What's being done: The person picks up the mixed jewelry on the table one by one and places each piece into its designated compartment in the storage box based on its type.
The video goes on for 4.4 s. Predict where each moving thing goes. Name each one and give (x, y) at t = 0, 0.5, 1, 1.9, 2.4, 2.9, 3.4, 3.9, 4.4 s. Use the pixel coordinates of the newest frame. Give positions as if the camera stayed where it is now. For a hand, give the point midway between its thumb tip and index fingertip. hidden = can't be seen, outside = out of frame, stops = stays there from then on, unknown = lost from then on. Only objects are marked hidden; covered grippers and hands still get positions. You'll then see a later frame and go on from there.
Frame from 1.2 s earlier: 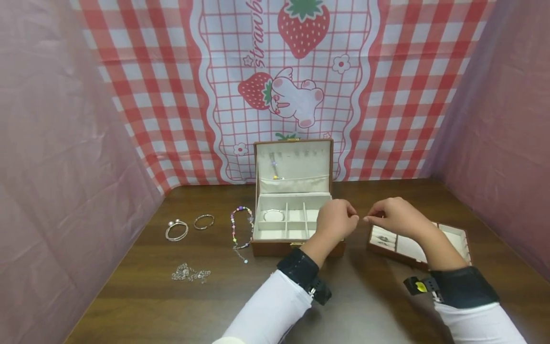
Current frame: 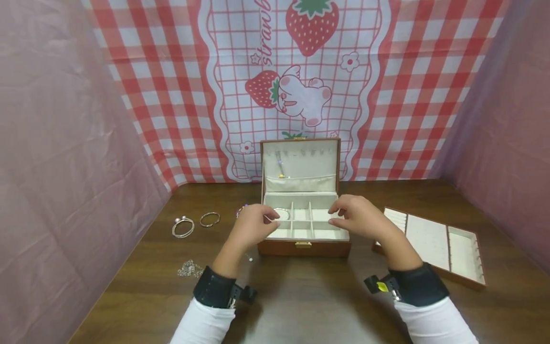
colorful beaded necklace: (242, 210) (242, 210) (242, 210) (247, 231) (246, 228) (250, 231) (335, 246) (332, 244) (335, 236)
left hand: (284, 220) (269, 214) (252, 222) (242, 239) (241, 215) (248, 197) (307, 215) (314, 220) (313, 217)
right hand: (335, 218) (335, 217) (341, 214) (337, 221) (337, 221) (324, 221) (303, 223) (315, 214) (330, 203)

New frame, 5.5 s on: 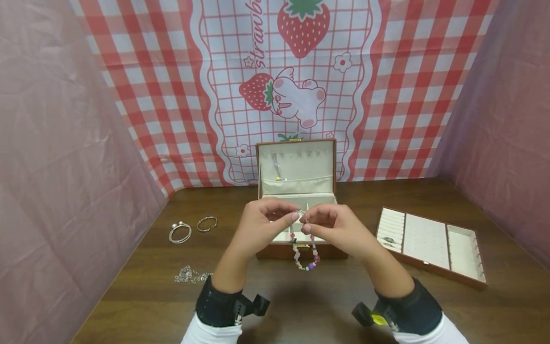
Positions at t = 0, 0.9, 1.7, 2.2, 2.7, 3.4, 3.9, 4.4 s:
colorful beaded necklace: (304, 246) (307, 247) (294, 226) (291, 185) (298, 174) (302, 176) stops
left hand: (303, 213) (312, 225) (305, 187) (298, 147) (301, 141) (307, 145) (304, 148) (303, 150)
right hand: (308, 224) (313, 220) (339, 209) (347, 225) stops

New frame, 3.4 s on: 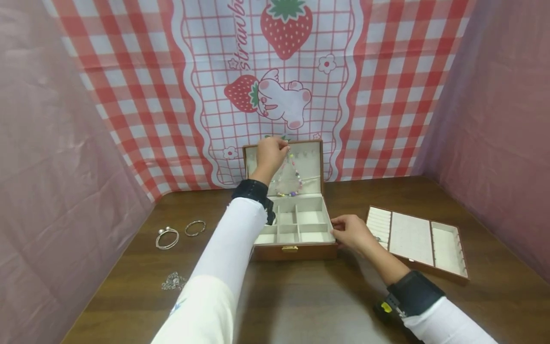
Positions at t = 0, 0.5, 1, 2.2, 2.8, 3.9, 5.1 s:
left hand: (293, 146) (291, 149) (290, 152) (269, 187) (267, 189) (292, 194) (287, 187)
right hand: (335, 227) (335, 227) (335, 226) (331, 213) (312, 187) (294, 195) (302, 186)

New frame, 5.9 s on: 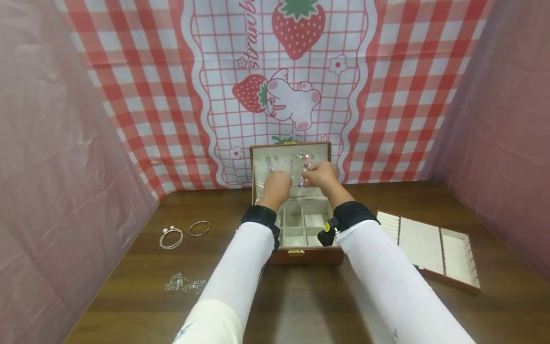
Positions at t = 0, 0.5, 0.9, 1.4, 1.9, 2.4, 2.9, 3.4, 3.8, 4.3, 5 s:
left hand: (291, 188) (292, 189) (292, 190) (293, 188) (292, 189) (291, 184) (289, 188) (274, 222) (263, 235) (240, 227) (186, 223)
right hand: (310, 174) (308, 181) (308, 182) (302, 183) (307, 183) (313, 183) (314, 197) (307, 231) (305, 246) (298, 254) (301, 254)

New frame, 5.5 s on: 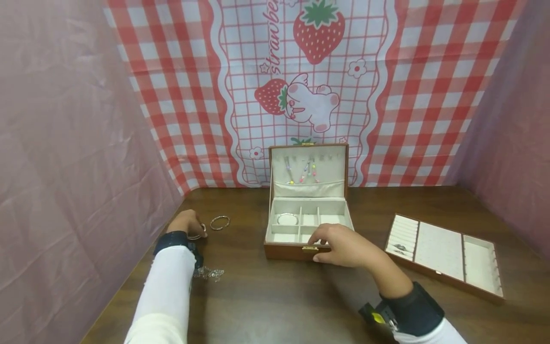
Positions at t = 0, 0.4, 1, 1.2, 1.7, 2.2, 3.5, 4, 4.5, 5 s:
silver bangle with two ball ends: (198, 230) (197, 231) (219, 204) (240, 199) (286, 205) (310, 217) (314, 209) (317, 210) (320, 206) (323, 205)
left hand: (208, 232) (206, 232) (230, 209) (249, 206) (296, 212) (318, 226) (307, 207) (308, 208) (280, 205) (277, 220)
right hand: (316, 252) (315, 254) (315, 252) (317, 248) (323, 223) (325, 216) (331, 210) (333, 211) (336, 209) (339, 208)

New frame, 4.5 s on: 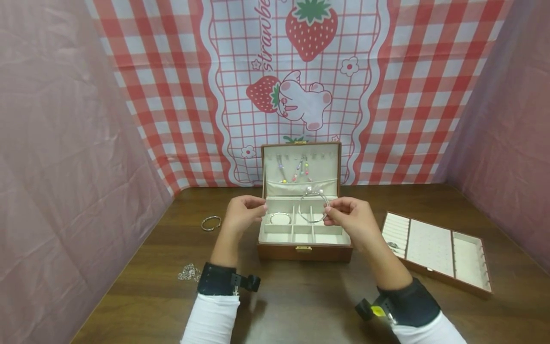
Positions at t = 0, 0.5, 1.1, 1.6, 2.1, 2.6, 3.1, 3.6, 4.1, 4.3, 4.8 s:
silver bangle with two ball ends: (314, 205) (316, 204) (325, 197) (324, 203) (328, 212) (325, 216) stops
left hand: (273, 205) (269, 220) (268, 224) stops
right hand: (330, 208) (332, 207) (341, 197) (336, 196) (341, 205) (339, 210) (341, 206) (335, 206) (335, 215) (336, 225) (336, 237)

